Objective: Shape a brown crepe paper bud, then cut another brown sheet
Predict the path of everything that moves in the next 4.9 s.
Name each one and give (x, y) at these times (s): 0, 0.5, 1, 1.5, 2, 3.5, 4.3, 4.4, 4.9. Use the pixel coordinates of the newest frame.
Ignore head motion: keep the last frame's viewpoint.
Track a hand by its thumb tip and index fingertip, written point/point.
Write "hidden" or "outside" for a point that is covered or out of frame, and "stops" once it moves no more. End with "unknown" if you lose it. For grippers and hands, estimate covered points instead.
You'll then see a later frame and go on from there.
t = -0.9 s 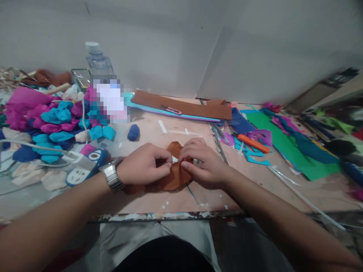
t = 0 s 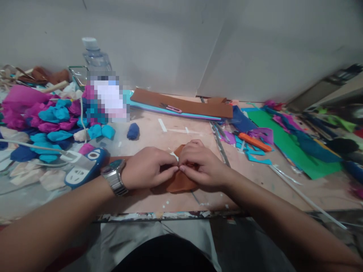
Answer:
brown crepe paper strip: (177, 181) (179, 178) (179, 178) (177, 180) (179, 175) (175, 179) (168, 185) (168, 185) (169, 174)
left hand: (177, 170)/(172, 175) (174, 166)/(171, 170) (176, 167)/(174, 171) (177, 168)/(175, 173) (171, 164)/(166, 170) (175, 169)/(172, 174) (177, 170)/(164, 177) (176, 171)/(164, 178) (171, 167)/(159, 173)
right hand: (181, 167)/(182, 171) (185, 166)/(183, 165) (184, 164)/(183, 168) (182, 166)/(183, 170) (187, 161)/(186, 163) (182, 167)/(179, 170) (179, 167)/(176, 168) (179, 167)/(177, 168) (189, 155)/(189, 157)

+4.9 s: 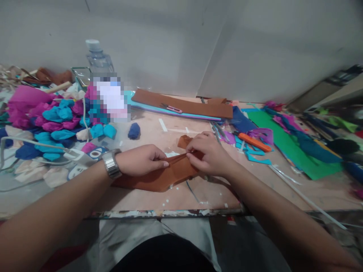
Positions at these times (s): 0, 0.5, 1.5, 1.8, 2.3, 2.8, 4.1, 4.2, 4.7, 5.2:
brown crepe paper strip: (169, 173) (172, 165) (169, 173) (168, 177) (167, 176) (165, 177) (163, 179) stops
left hand: (171, 166)/(160, 172) (169, 160)/(151, 164) (169, 163)/(164, 164) (174, 166)/(163, 173) (175, 163)/(164, 171) (165, 162)/(168, 170) (176, 162)/(166, 172) (176, 161)/(165, 171) (175, 164)/(167, 172) (173, 166)/(169, 173)
right hand: (189, 154)/(189, 156) (196, 145)/(196, 146) (181, 160)/(179, 163) (177, 164)/(174, 165) stops

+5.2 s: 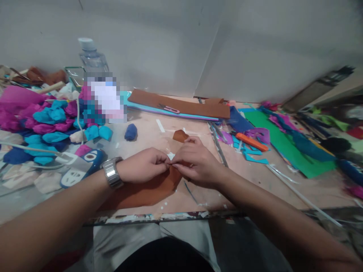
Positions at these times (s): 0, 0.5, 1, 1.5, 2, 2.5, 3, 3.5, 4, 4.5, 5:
brown crepe paper strip: (162, 184) (162, 182) (162, 183) (162, 182) (163, 182) (169, 175) (169, 174) (171, 174) (174, 174) (168, 177) (163, 179)
left hand: (171, 168)/(167, 175) (176, 163)/(164, 174) (174, 167)/(167, 175) (176, 163)/(166, 173) (172, 163)/(165, 171) (171, 162)/(165, 169) (168, 161)/(163, 167) (173, 164)/(166, 170) (173, 166)/(168, 172) (172, 167)/(165, 175) (170, 168)/(163, 175)
right hand: (176, 164)/(172, 166) (176, 165)/(172, 165) (175, 164)/(172, 165) (177, 164)/(171, 166) (175, 161)/(173, 163) (176, 159)/(175, 162) (177, 161)/(176, 162) (177, 163)/(177, 166) stops

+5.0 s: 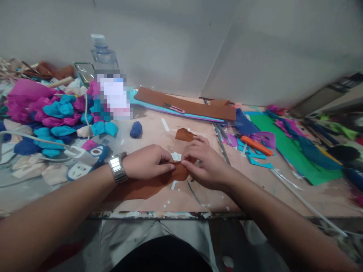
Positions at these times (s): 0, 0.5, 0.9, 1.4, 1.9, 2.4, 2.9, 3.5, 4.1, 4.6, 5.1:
brown crepe paper strip: (167, 178) (166, 180) (164, 183) (163, 186) (162, 186) (162, 184) (162, 183) (163, 182) (167, 181) (173, 174) (174, 173)
left hand: (175, 167)/(167, 173) (177, 168)/(167, 175) (165, 170)/(169, 175) (180, 172)/(171, 173) (174, 176)/(171, 174) (180, 167)/(167, 172) (180, 167)/(167, 172) (180, 164)/(168, 171) (177, 164)/(171, 171) (174, 160)/(171, 167) (173, 161)/(172, 165)
right hand: (183, 162)/(184, 165) (179, 165)/(178, 165) (181, 164)/(174, 167) (182, 164)/(177, 166) (182, 167)/(176, 170) (181, 166)/(175, 169) (180, 166)/(178, 166) (179, 164)/(178, 165) (180, 163)/(179, 166) (181, 160)/(180, 162) (184, 160)/(183, 163)

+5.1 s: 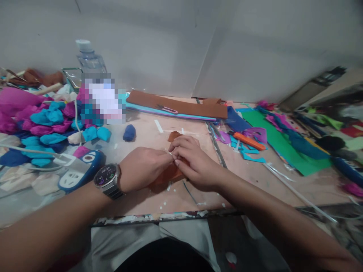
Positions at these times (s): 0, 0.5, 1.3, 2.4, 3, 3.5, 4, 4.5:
brown crepe paper strip: (168, 175) (167, 175) (172, 175) (173, 174) (167, 179) (165, 179) (163, 180) (161, 178)
left hand: (167, 163)/(166, 167) (169, 163)/(167, 167) (172, 165)/(167, 168) (171, 168)/(166, 170) (173, 166)/(166, 173) (171, 166)/(163, 174) (171, 166)/(163, 175) (158, 167)/(158, 175)

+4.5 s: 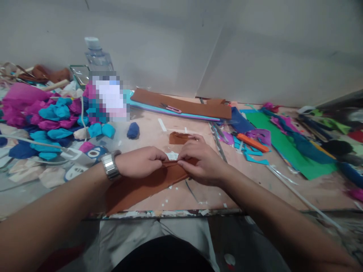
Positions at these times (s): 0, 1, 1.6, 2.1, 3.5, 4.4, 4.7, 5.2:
brown crepe paper strip: (163, 176) (159, 181) (160, 179) (160, 180) (171, 175) (173, 175) stops
left hand: (161, 165)/(161, 172) (175, 161)/(166, 170) (175, 162)/(168, 169) (176, 161)/(168, 169) (175, 163)/(173, 167) (177, 166)/(173, 169) (177, 166)/(173, 169) (174, 169)/(170, 172)

